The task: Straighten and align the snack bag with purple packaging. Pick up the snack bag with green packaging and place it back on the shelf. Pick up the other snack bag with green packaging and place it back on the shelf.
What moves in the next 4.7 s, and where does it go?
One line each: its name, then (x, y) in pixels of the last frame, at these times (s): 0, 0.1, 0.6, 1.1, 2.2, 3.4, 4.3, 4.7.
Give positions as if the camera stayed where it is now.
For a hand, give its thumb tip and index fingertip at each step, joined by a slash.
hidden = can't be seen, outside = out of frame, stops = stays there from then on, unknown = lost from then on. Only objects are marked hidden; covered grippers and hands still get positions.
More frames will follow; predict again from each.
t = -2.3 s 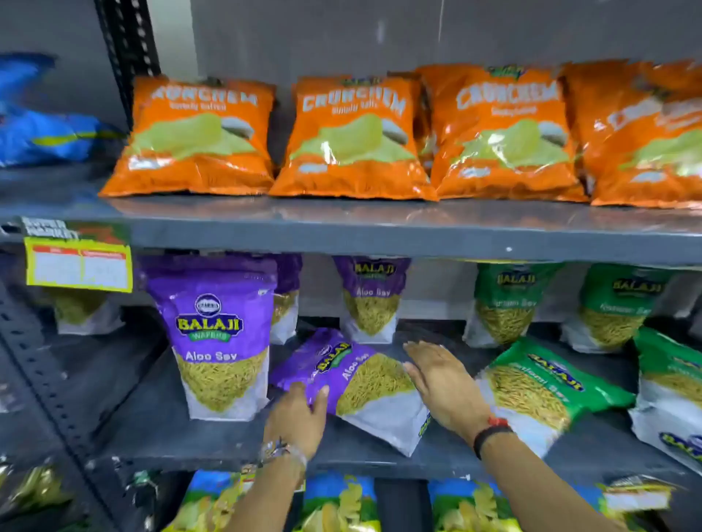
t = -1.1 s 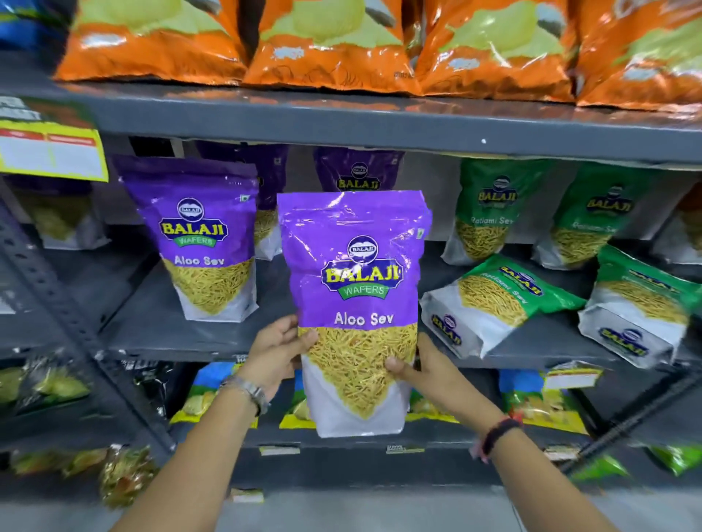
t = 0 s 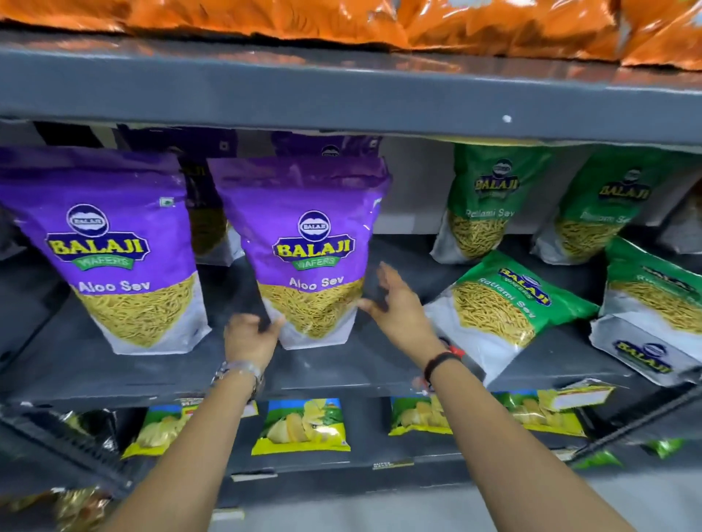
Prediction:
green Balaji Ratlami Sev bag: (499, 310) (499, 310) (494, 314) (517, 336) (509, 261) (519, 252) stops
green Balaji Ratlami Sev bag: (653, 310) (653, 310) (653, 310) (653, 310) (653, 310) (685, 322) (692, 263) (650, 259)
left hand: (283, 317)/(274, 336) (319, 352)/(308, 372) (455, 294)/(446, 302) (471, 371)/(466, 365) (474, 322)/(452, 295) (660, 340)/(658, 333) (646, 324)/(624, 283) (595, 330)/(573, 289)
right hand: (355, 301)/(375, 265) (401, 292)/(417, 265) (499, 322)/(506, 339) (523, 373)/(519, 354) (521, 309)/(522, 272) outside/(699, 346) outside (647, 331)/(649, 288)

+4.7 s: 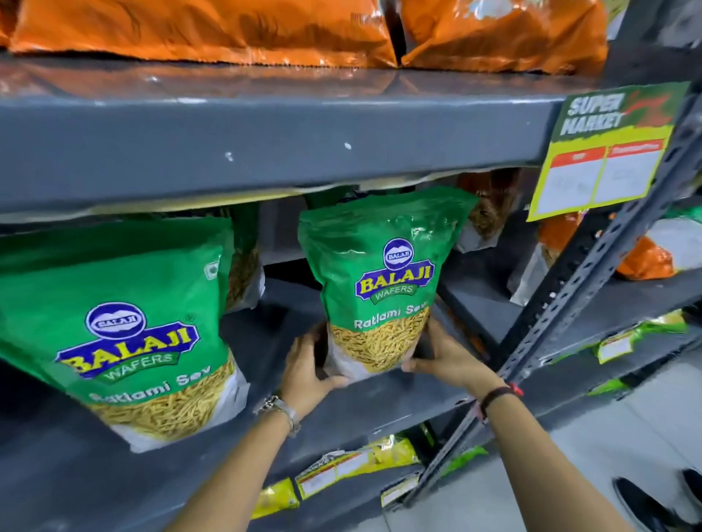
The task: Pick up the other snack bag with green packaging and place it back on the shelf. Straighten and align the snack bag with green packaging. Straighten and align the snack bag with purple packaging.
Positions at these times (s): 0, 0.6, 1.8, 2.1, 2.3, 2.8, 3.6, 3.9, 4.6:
green Balaji Ratlami Sev bag: (126, 338) (126, 338) (126, 338) (126, 338) (126, 338) (214, 325) (220, 321) (224, 319) (231, 322)
green Balaji Ratlami Sev bag: (386, 283) (424, 280) (432, 282) stops
left hand: (347, 377)/(326, 328) (382, 373)/(352, 336) (359, 389)/(332, 347) (207, 460)/(191, 453) (147, 470)/(98, 428) (213, 431)/(175, 394) (206, 432)/(179, 399) (207, 431)/(178, 398) outside
right hand: (398, 366)/(405, 310) (416, 368)/(429, 323) (431, 378)/(444, 357) (303, 401)/(307, 376) (224, 441)/(245, 365) (271, 416)/(280, 374) (267, 413)/(283, 374) (266, 414)/(284, 368) (26, 486)/(41, 421)

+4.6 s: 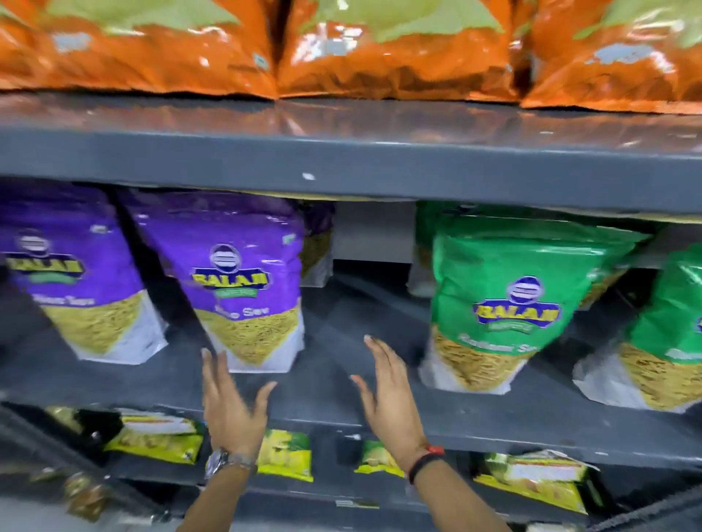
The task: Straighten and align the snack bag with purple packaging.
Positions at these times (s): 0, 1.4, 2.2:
purple Balaji Aloo Sev bag: (235, 285) (274, 290) (272, 288)
left hand: (276, 371)/(229, 351) (244, 367)/(234, 337) (241, 374)/(229, 335)
right hand: (353, 372)/(364, 334) (274, 377)/(304, 345) (276, 383)/(312, 342)

